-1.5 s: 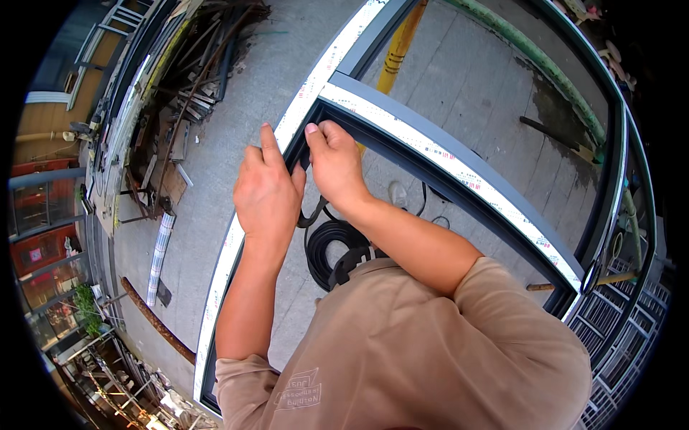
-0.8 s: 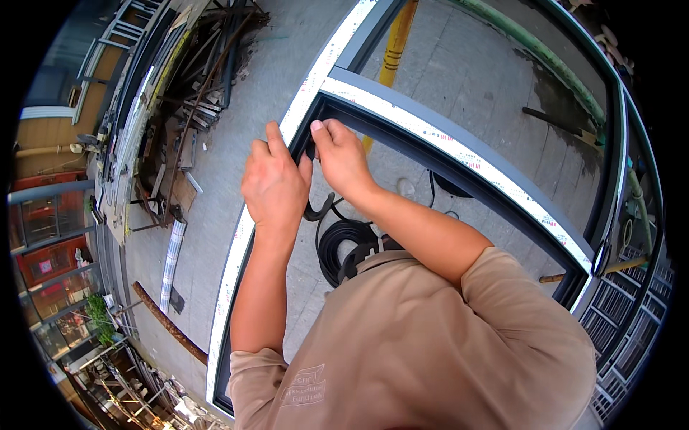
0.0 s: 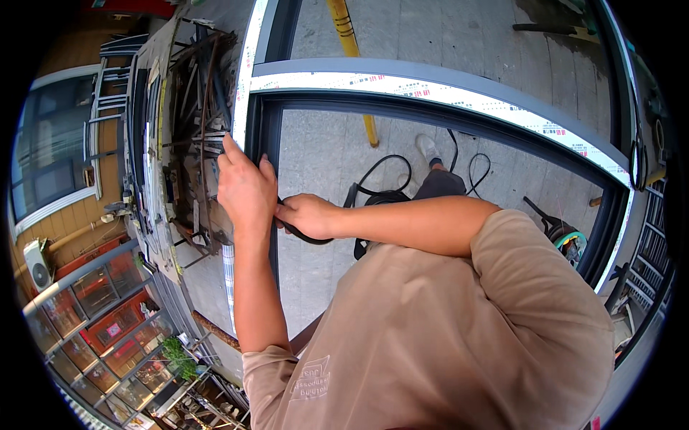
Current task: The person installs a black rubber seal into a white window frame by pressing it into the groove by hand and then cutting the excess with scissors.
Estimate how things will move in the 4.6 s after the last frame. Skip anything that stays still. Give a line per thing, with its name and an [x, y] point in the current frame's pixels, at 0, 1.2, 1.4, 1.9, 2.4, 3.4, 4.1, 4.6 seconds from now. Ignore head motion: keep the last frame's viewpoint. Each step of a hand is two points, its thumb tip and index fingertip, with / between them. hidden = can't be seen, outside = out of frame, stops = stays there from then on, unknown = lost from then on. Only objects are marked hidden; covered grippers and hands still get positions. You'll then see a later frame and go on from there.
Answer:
black rubber seal strip: [296, 231] [290, 213] [293, 216] stops
right hand: [271, 208]/[285, 226] [286, 141]/[277, 102] [286, 137]/[275, 100] [292, 144]/[275, 120] [291, 133]/[280, 100] [290, 136]/[282, 100] [277, 124]/[281, 94] [272, 128]/[280, 93]

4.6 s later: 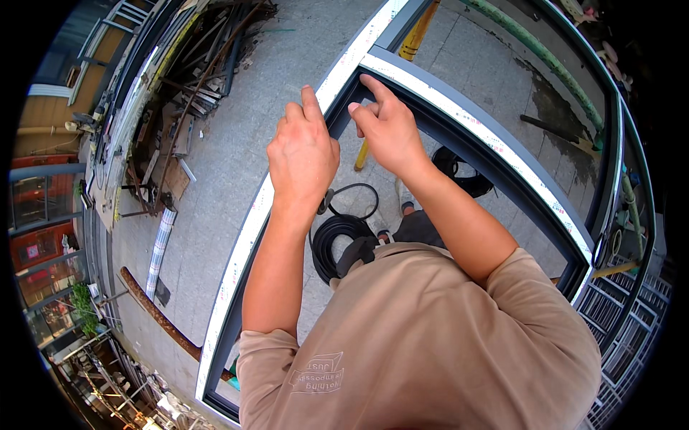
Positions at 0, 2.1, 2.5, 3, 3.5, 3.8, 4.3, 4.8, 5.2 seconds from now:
black rubber seal strip: [324, 204] [324, 206] [315, 204] [310, 218] [305, 219] [305, 230] [307, 225] [324, 224] [321, 226]
left hand: [320, 139]/[303, 91] [319, 138]/[302, 90] [313, 138]/[298, 88] [307, 156]/[285, 103] [295, 175]/[268, 131] [294, 174]/[268, 132] [292, 171]/[268, 132] [301, 163]/[274, 131] [305, 159]/[275, 129]
right hand: [352, 109]/[365, 82] [346, 162]/[345, 152] [310, 195]/[311, 188] [292, 210]/[296, 214] [291, 216]/[293, 217] [293, 217]/[293, 222] [296, 214]/[309, 215] [325, 146]/[309, 123] [306, 134]/[279, 119]

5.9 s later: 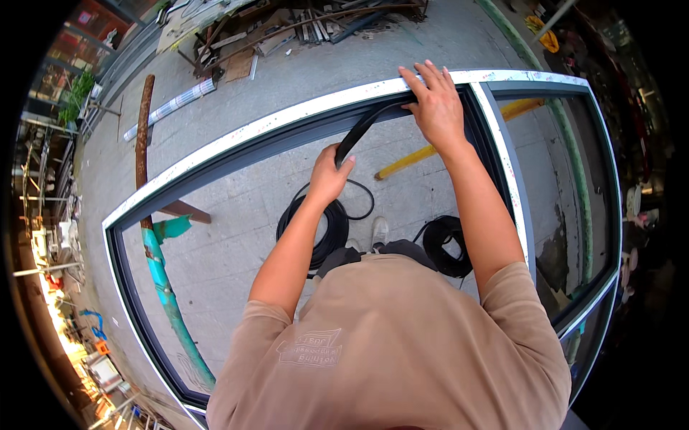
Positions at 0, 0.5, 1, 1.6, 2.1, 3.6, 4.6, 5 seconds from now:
black rubber seal strip: [358, 129] [332, 131] [327, 122] [325, 128] [323, 125] [284, 138] [265, 187] [265, 189]
left hand: [350, 159]/[338, 147] [327, 149]/[316, 144] [320, 134]/[309, 132] [323, 132]/[313, 134] [323, 132]/[313, 136] [280, 144]/[270, 144] [291, 139]/[271, 109] [291, 139]/[270, 109]
right hand: [409, 103]/[402, 70] [412, 102]/[404, 66] [359, 120]/[346, 81] [342, 124]/[333, 85] [338, 121]/[335, 86] [304, 132]/[290, 98] [329, 121]/[305, 90] [348, 115]/[331, 81]

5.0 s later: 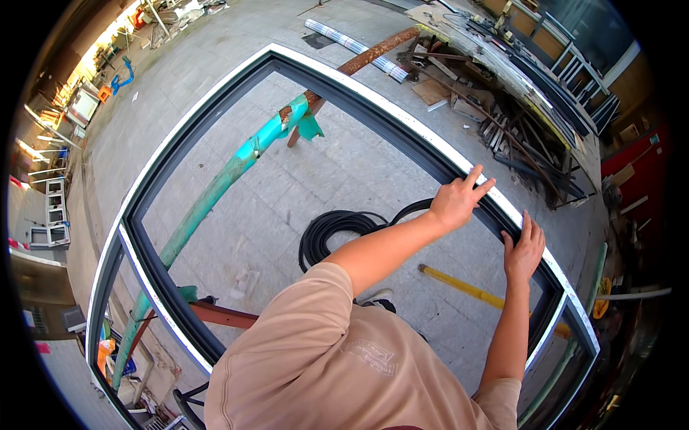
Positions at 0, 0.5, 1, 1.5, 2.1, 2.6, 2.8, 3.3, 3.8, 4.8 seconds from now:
black rubber seal strip: [418, 205] [476, 205] [481, 207] [474, 203] [479, 206] [468, 197] [469, 198] [443, 195] [429, 194] [419, 157]
left hand: [473, 206]/[492, 181] [469, 202]/[489, 180] [466, 200]/[487, 178] [466, 197]/[487, 176] [466, 197]/[487, 175] [464, 196]/[486, 175] [464, 197]/[486, 174] [417, 209]/[418, 182] [398, 207]/[395, 203] [399, 155]/[390, 149]
right hand: [507, 234]/[526, 211] [497, 227]/[524, 217] [515, 246]/[535, 229] [519, 250]/[538, 234] [501, 232]/[528, 219] [468, 201]/[489, 179] [468, 200]/[487, 180] [475, 207]/[492, 182] stops

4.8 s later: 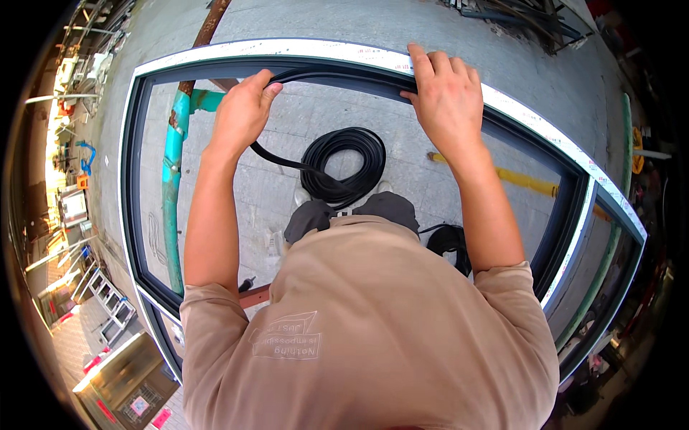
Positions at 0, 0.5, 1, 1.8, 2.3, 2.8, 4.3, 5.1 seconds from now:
black rubber seal strip: [296, 74] [308, 71] [316, 67] [309, 70] [305, 71] [296, 69] [253, 69] [250, 68]
left hand: [278, 85]/[269, 84] [293, 78]/[284, 74] [299, 75]/[287, 76] [299, 72]/[287, 75] [301, 68]/[290, 75] [296, 79]/[289, 71] [234, 76]/[239, 91] [233, 69]/[236, 91]
right hand: [409, 89]/[414, 48] [407, 90]/[419, 47] [387, 85]/[405, 46] [326, 76]/[339, 37] [314, 74]/[320, 34] [308, 73]/[316, 39] [309, 71]/[319, 35] [300, 66]/[322, 37]

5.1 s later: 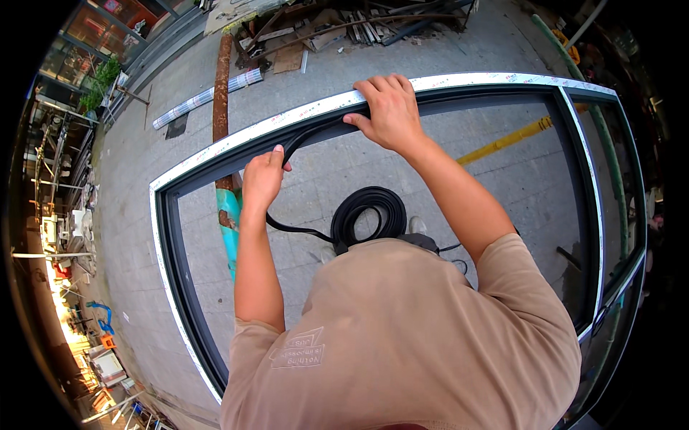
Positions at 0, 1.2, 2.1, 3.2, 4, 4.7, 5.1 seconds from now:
black rubber seal strip: [298, 139] [295, 137] [287, 140] [260, 152] stops
left hand: [278, 147]/[284, 171] [277, 141]/[281, 155] [279, 135]/[279, 150] [247, 156]/[253, 170] [248, 153]/[253, 168] [250, 148]/[255, 160] [251, 148]/[254, 160]
right hand: [349, 119]/[359, 88] [335, 127]/[334, 94] [294, 139]/[286, 111] [294, 139]/[285, 110] [283, 142]/[287, 111] [270, 150]/[259, 117] [264, 148]/[253, 121]

